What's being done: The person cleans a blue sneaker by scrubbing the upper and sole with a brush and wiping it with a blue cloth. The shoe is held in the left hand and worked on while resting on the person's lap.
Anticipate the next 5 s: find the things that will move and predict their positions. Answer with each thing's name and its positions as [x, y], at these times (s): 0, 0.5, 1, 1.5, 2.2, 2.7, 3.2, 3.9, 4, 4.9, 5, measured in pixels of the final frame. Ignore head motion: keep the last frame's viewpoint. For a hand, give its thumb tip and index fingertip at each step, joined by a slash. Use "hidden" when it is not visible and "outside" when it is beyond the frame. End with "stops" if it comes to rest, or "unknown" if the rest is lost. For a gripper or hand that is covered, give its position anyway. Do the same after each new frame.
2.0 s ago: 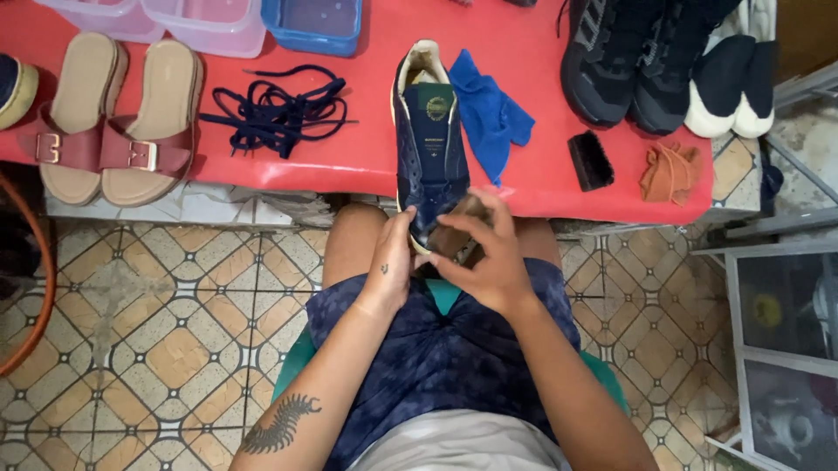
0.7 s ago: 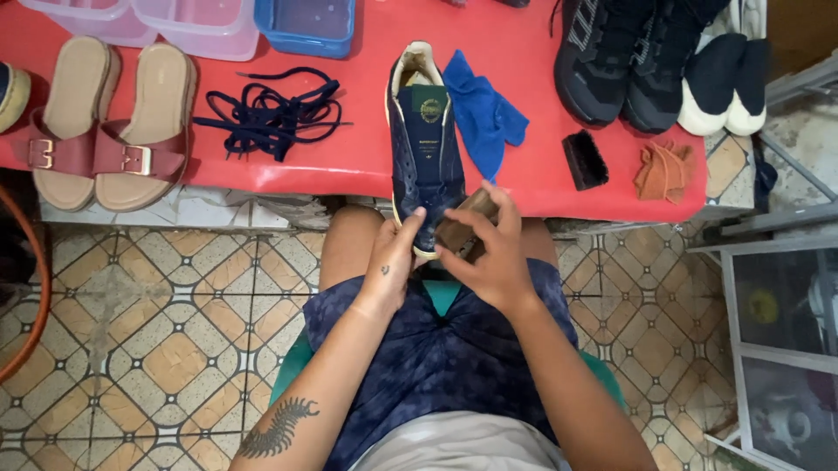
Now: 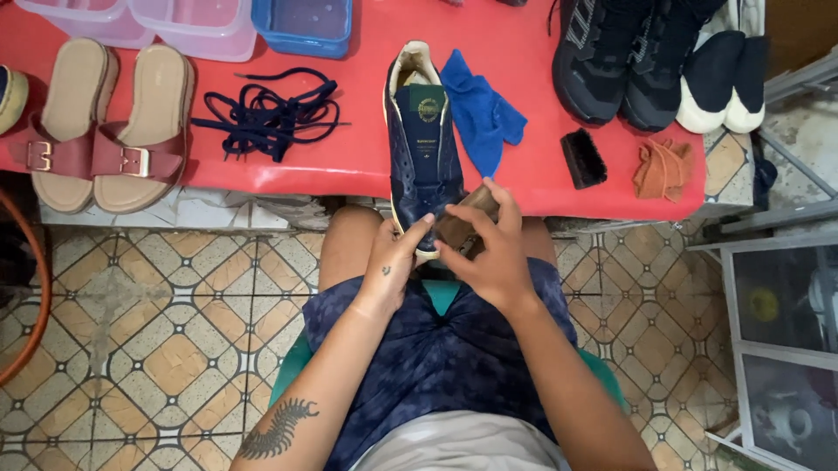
left hand: [433, 208]/[418, 221] [435, 205]/[420, 217] [410, 207]/[413, 226] [408, 208]/[414, 230] [427, 228]/[420, 227] [431, 227]/[420, 226] [434, 226]/[423, 223] [453, 231]/[438, 217] [450, 238]/[436, 222] [425, 221]/[424, 223] [431, 216]/[428, 220]

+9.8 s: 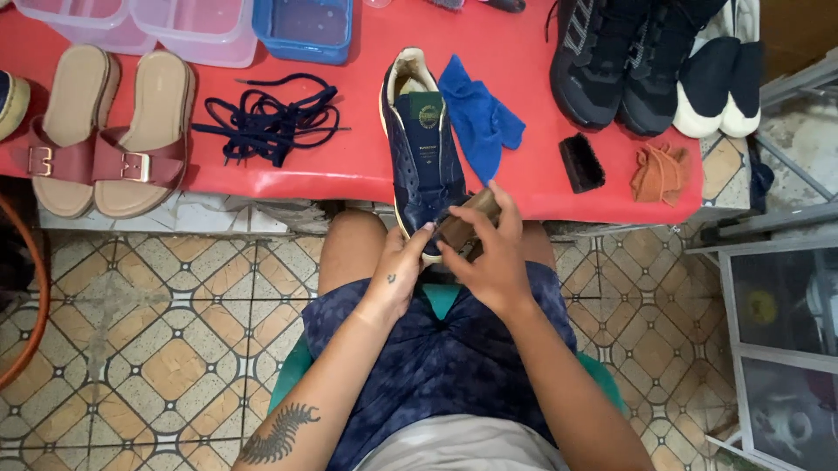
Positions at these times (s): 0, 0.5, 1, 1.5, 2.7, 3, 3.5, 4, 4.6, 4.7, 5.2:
brown wooden shoe brush: [467, 220] [465, 222] [471, 215] [468, 215] [484, 186] [490, 190] [472, 236] [463, 245] [565, 189] [574, 185] [549, 165]
right hand: [441, 244]/[452, 208] [440, 245]/[451, 210] [444, 235]/[456, 202] [441, 241]/[454, 199] [457, 214]/[471, 180] [461, 215]/[477, 178] [449, 266]/[458, 223] [442, 280]/[443, 236] [593, 193]/[573, 185] [612, 189]/[582, 184] [558, 191]/[574, 170]

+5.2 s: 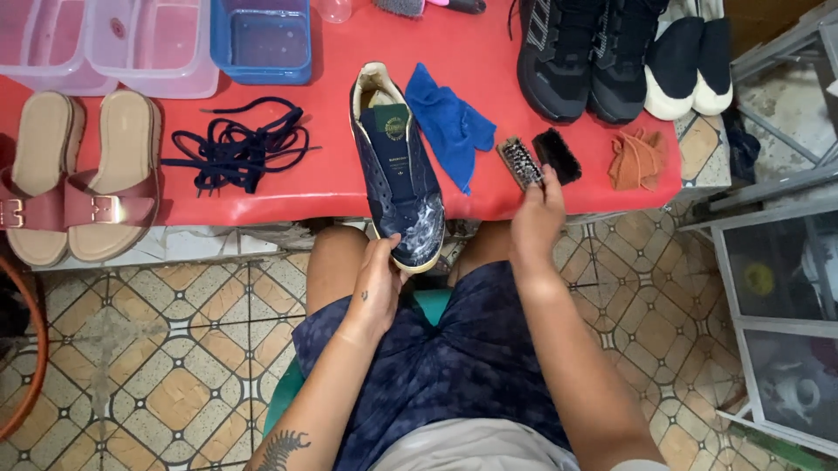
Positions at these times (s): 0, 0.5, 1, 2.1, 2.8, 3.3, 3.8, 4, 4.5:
navy blue sneaker with green tongue: [398, 167] [236, 229] [373, 176] [394, 173] [393, 173] [394, 172] [394, 172] stops
blue cloth: [449, 126] [449, 126] [456, 148] [463, 198] [425, 218] [418, 233] [428, 212] [416, 245] [420, 232]
left hand: [397, 235]/[402, 235] [264, 296]/[272, 268] [366, 230]/[379, 225] [383, 224]/[405, 223] [371, 219]/[396, 222] [382, 218]/[405, 219] [374, 216]/[400, 218] [366, 225]/[391, 226] [377, 211]/[408, 217]
right hand: [532, 188]/[546, 166] [303, 198]/[299, 150] [470, 162]/[476, 144] [456, 198]/[462, 184] [420, 244]/[422, 224] [414, 265]/[408, 231] [421, 237]/[423, 207] [411, 288]/[402, 248] [420, 270]/[406, 240]

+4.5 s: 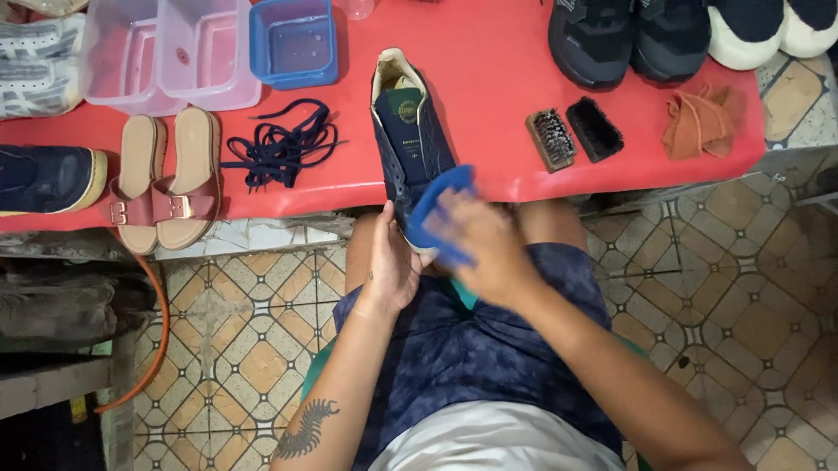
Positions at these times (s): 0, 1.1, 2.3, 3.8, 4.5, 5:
blue cloth: [439, 213] [455, 190] [449, 228] [452, 196] [438, 215] [437, 215]
left hand: [391, 194]/[427, 198] [397, 196]/[428, 191] [430, 217]/[424, 214] [417, 211]/[417, 217] [412, 206]/[431, 204] [410, 204]/[418, 215]
right hand: [440, 251]/[421, 221] [453, 212]/[453, 185] [442, 254]/[433, 227] [454, 227]/[440, 196] [423, 260]/[409, 218] [422, 255]/[408, 220]

